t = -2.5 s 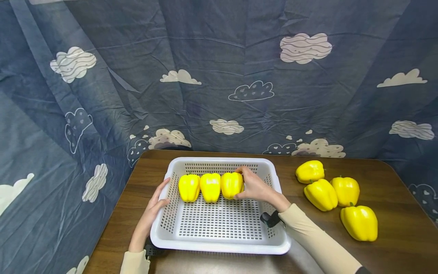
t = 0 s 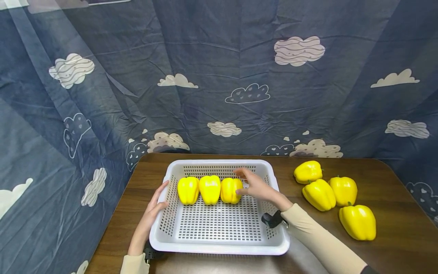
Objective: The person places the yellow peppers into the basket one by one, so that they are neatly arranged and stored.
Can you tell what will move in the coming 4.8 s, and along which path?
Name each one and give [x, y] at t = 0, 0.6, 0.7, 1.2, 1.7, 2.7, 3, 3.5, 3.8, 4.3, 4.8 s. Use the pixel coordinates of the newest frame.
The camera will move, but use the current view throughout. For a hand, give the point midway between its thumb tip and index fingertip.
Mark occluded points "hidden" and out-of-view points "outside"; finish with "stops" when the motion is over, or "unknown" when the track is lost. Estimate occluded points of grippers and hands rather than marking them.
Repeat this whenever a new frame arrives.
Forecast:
yellow bell pepper: [320, 195] [320, 195] [320, 195] [320, 195] [320, 195] [318, 195] [316, 195] [312, 196] [305, 195] stops
right hand: [241, 180] [258, 173] [263, 172] [283, 174] [306, 178] [323, 184] [323, 186] [318, 190] [312, 193] [309, 193] [308, 193]

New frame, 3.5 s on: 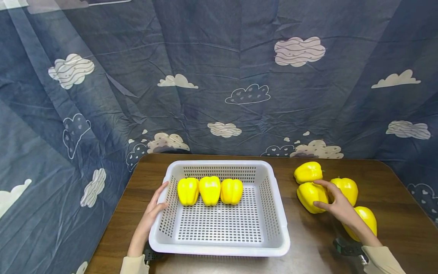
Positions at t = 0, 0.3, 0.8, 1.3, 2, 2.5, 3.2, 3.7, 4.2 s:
yellow bell pepper: [312, 197] [305, 196] [303, 195] [303, 196] [305, 194] [303, 184] [287, 179] [261, 182] [238, 187]
right hand: [318, 191] [312, 194] [310, 194] [308, 194] [312, 192] [311, 181] [296, 177] [270, 180] [247, 185]

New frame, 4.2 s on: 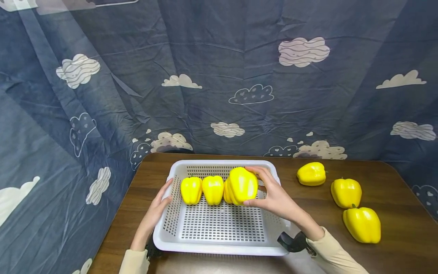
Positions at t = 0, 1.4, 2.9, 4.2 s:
yellow bell pepper: [242, 186] [197, 204] [183, 223] [186, 221]
right hand: [250, 184] [204, 202] [189, 219] [193, 212]

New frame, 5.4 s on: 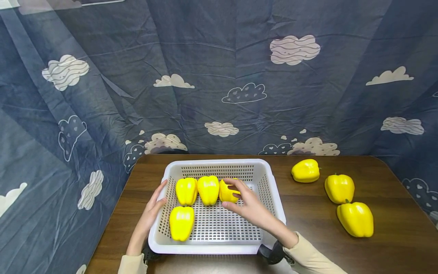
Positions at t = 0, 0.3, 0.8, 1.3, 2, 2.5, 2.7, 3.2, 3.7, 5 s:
right hand: [229, 191] [245, 186] [269, 179] [290, 172] [305, 171] [311, 169] [311, 169] [311, 169] [314, 169] [306, 173]

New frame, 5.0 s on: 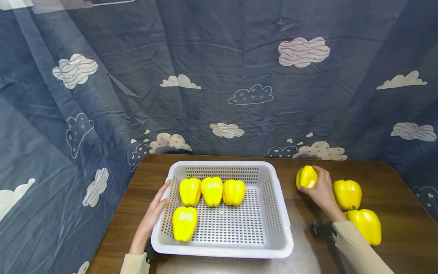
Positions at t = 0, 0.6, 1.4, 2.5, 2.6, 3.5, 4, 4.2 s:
yellow bell pepper: [307, 177] [302, 177] [289, 169] [247, 184] [243, 186] [217, 208] [208, 217] [207, 220]
right hand: [312, 177] [310, 172] [300, 167] [260, 181] [256, 183] [228, 205] [219, 213] [217, 216]

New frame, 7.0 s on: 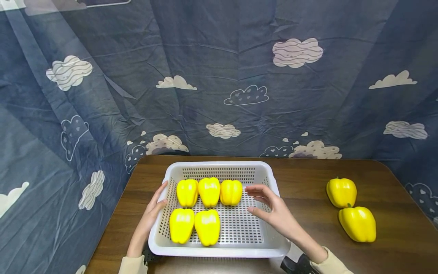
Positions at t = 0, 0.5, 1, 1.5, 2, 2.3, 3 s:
right hand: [253, 197] [279, 191] [301, 190] [323, 193] [344, 198] [352, 201] [353, 212]

